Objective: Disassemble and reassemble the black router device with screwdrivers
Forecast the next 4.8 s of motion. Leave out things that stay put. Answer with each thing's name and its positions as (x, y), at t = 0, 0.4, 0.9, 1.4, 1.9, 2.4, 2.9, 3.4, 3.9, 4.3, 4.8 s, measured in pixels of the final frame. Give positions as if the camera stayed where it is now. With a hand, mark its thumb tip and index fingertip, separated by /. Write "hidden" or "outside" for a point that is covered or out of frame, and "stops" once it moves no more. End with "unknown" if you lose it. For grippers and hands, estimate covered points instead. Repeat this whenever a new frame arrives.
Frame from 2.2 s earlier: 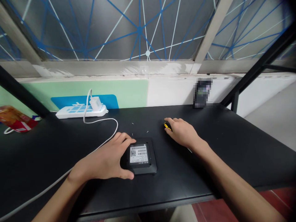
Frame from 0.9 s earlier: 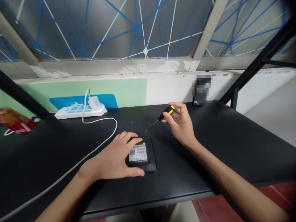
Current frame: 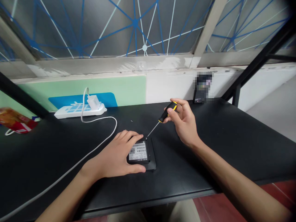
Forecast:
black and yellow screwdriver: (164, 115) (162, 118) (162, 119) (162, 118) (163, 120) (166, 114) (151, 120) (149, 122) (148, 122) (159, 117) (158, 127)
small silver screw: (131, 121) (131, 121) (131, 121) (131, 121) (131, 121) (131, 121) (131, 121) (131, 121) (131, 122) (138, 132) (149, 158)
left hand: (144, 168)/(145, 138) (144, 171)/(144, 138) (132, 177)/(137, 135) (131, 177)/(137, 136) stops
right hand: (168, 109)/(171, 101) (164, 113)/(167, 104) (164, 114)/(166, 104) (163, 112)/(166, 105) (163, 113)/(168, 110) (167, 109)/(173, 105) (152, 123)/(162, 118) (149, 125)/(159, 120) (148, 125)/(158, 121) (163, 112)/(167, 108) (158, 117)/(156, 113)

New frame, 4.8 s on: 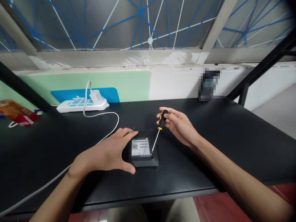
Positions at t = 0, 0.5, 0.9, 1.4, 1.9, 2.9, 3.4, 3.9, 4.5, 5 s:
black and yellow screwdriver: (161, 124) (160, 127) (160, 127) (159, 114) (155, 118) (152, 125) (149, 129) (156, 122) (164, 117) (169, 126)
small silver screw: (134, 128) (134, 128) (134, 128) (134, 128) (134, 128) (131, 150) (130, 153) hidden hidden hidden
left hand: (133, 170)/(138, 133) (134, 171)/(139, 133) (133, 171)/(138, 133) (133, 171)/(133, 133) (135, 172)/(134, 133) (136, 172)/(134, 134) (137, 173)/(136, 135) (136, 172)/(134, 133) (129, 150)/(134, 132) (139, 166)/(140, 133)
right hand: (163, 114)/(160, 109) (161, 117)/(158, 112) (160, 116)/(158, 111) (164, 110)/(170, 107) (159, 115)/(164, 111) (157, 118)/(156, 112) (153, 122)/(153, 115) (160, 115)/(161, 107) (167, 107)/(167, 102) (162, 115)/(163, 112)

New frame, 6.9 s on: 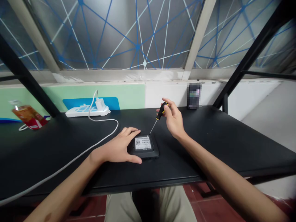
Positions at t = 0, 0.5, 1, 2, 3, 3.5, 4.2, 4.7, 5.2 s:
black and yellow screwdriver: (159, 115) (158, 114) (160, 114) (160, 114) (159, 115) (159, 114) (166, 112) (157, 123) (158, 124)
right hand: (164, 105)/(162, 98) (161, 106)/(163, 96) (162, 105)/(162, 98) (163, 106)/(164, 95) (162, 107)/(163, 96) (164, 106)/(163, 95) (165, 103)/(169, 93) (154, 114)/(155, 104) (157, 111)/(156, 105)

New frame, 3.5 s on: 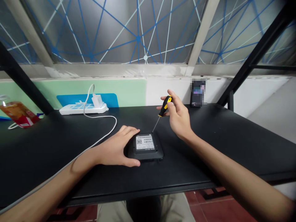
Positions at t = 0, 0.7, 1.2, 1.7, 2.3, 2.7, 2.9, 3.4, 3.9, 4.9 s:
black and yellow screwdriver: (162, 111) (170, 108) (160, 120) (161, 121) (160, 120) (162, 122) (162, 119) (165, 121) (166, 119) (166, 121)
right hand: (168, 101)/(167, 89) (169, 98)/(173, 87) (157, 109)/(158, 99) (161, 106)/(159, 100) (163, 106)/(158, 100) (160, 109)/(159, 104) (165, 106)/(159, 101) (164, 109)/(164, 103) (169, 108)/(166, 100) (165, 111)/(165, 104)

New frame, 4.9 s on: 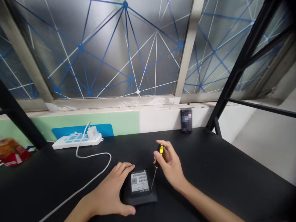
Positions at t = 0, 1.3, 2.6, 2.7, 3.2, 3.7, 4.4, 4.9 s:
black and yellow screwdriver: (157, 163) (152, 160) (145, 165) stops
right hand: (156, 151)/(156, 142) (158, 151)/(159, 140) (154, 161)/(152, 144) (153, 161)/(152, 145) (154, 161)/(150, 146) (153, 161)/(149, 147) (151, 162)/(148, 148) (153, 161)/(151, 144)

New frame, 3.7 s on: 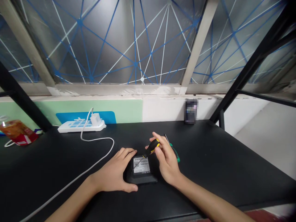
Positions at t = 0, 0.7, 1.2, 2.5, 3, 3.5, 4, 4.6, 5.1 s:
black and yellow screwdriver: (148, 151) (148, 152) (147, 150) (148, 151) (151, 149) (164, 143) (168, 165) (166, 154) (166, 154)
green and black screwdriver: (174, 151) (174, 151) (174, 151) (174, 151) hidden hidden hidden (176, 151) (179, 136)
right hand: (155, 148)/(153, 134) (154, 148)/(151, 136) (155, 147)/(155, 131) (154, 148)/(153, 134) (155, 144)/(159, 130) (158, 138)/(156, 128) (155, 145)/(157, 136) (173, 155)/(178, 148) (180, 137)/(182, 133)

